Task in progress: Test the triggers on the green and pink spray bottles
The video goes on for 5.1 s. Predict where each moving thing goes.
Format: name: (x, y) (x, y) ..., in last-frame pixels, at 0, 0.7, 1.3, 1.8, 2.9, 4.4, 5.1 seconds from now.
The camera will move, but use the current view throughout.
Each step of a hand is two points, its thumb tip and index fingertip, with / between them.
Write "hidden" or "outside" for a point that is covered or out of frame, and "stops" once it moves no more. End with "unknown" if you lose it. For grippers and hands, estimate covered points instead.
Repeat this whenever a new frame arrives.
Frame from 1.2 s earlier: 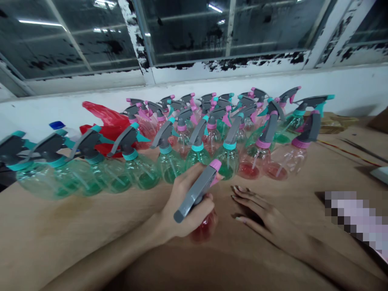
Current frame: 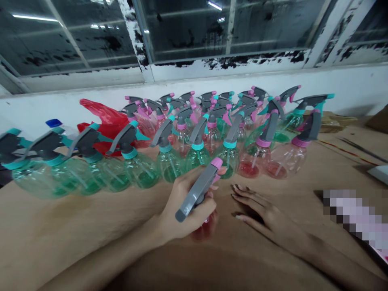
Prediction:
left hand: (208, 198)/(225, 183) (210, 195)/(220, 192) (212, 192)/(226, 176) (213, 192)/(225, 185) unknown

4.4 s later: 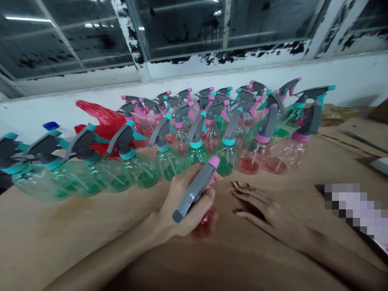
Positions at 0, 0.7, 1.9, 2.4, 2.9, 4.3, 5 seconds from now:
pink spray bottle with grey trigger head: (201, 206) (202, 206) (331, 199) (360, 144) (334, 143) (331, 150) (331, 150)
green spray bottle with grey trigger head: (24, 176) (24, 176) (24, 176) (24, 176) (24, 176) (24, 176) (28, 187)
left hand: (212, 190)/(218, 188) (211, 188)/(219, 188) (362, 224)/(327, 161) (284, 227)/(286, 202) unknown
right hand: (242, 214)/(234, 193) (242, 214)/(232, 192) (318, 229)/(305, 191) (344, 156)/(352, 136) (322, 154)/(324, 136) (200, 252)/(190, 215) (95, 271)/(93, 243)

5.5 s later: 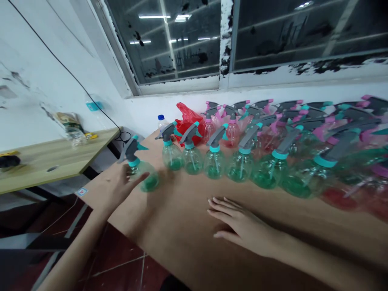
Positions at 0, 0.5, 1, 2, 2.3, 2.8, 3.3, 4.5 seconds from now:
green spray bottle with grey trigger head: (139, 170) (255, 231) (355, 244) (332, 217) (332, 214) (335, 212) (343, 212) (321, 212)
left hand: (148, 168)/(140, 165) (252, 241)/(229, 208) (356, 271)/(304, 219) (319, 201)/(344, 189) (313, 202)/(342, 190) (319, 205)/(346, 196) (320, 203)/(334, 204) (309, 205)/(330, 193)
right hand: (215, 235)/(206, 212) (269, 269)/(258, 205) (319, 274)/(314, 210) (311, 268)/(301, 211) (309, 258)/(300, 211) (309, 255)/(300, 212) (311, 256)/(299, 213) (310, 252)/(297, 214)

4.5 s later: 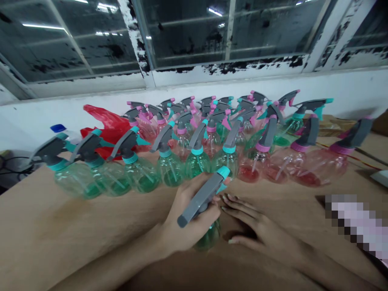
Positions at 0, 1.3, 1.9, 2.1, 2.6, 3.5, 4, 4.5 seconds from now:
left hand: (214, 204)/(226, 186) (214, 204)/(225, 199) (214, 206)/(225, 195) (215, 206)/(227, 195) (217, 203)/(225, 199) (212, 204)/(218, 201) (213, 204)/(224, 197) (213, 202)/(230, 195)

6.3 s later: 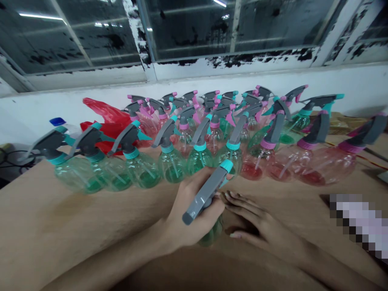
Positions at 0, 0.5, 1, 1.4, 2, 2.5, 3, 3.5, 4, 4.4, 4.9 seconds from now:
green spray bottle with grey trigger head: (207, 213) (207, 213) (209, 213) (208, 212) (208, 212) (208, 212) (204, 204) (208, 211) stops
left hand: (217, 199)/(232, 184) (218, 196)/(227, 190) (219, 196)/(227, 187) (217, 196)/(225, 185) (218, 197)/(234, 180) (217, 197)/(230, 190) (212, 191)/(226, 177) (218, 196)/(232, 181) (219, 197)/(232, 184) (219, 195)/(229, 189) (221, 193)/(231, 186)

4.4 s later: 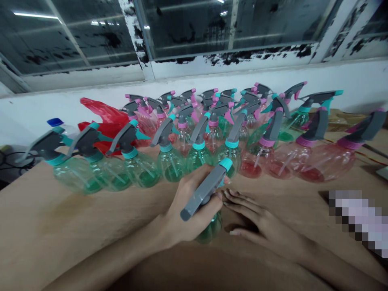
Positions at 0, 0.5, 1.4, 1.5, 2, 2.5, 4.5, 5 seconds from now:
green spray bottle with grey trigger head: (207, 210) (205, 211) (206, 211) (205, 212) (203, 216) (46, 246) (34, 184) (34, 184)
left hand: (218, 193)/(228, 187) (219, 191)/(229, 184) (220, 193)/(225, 186) (220, 194)/(223, 187) (214, 217)/(213, 197) (56, 237)/(61, 222) (9, 270)/(34, 231) unknown
right hand: (235, 232)/(224, 201) (235, 232)/(224, 202) (235, 232)/(224, 201) (236, 233)/(225, 200) (234, 233)/(222, 201) (135, 214)/(137, 194) unknown

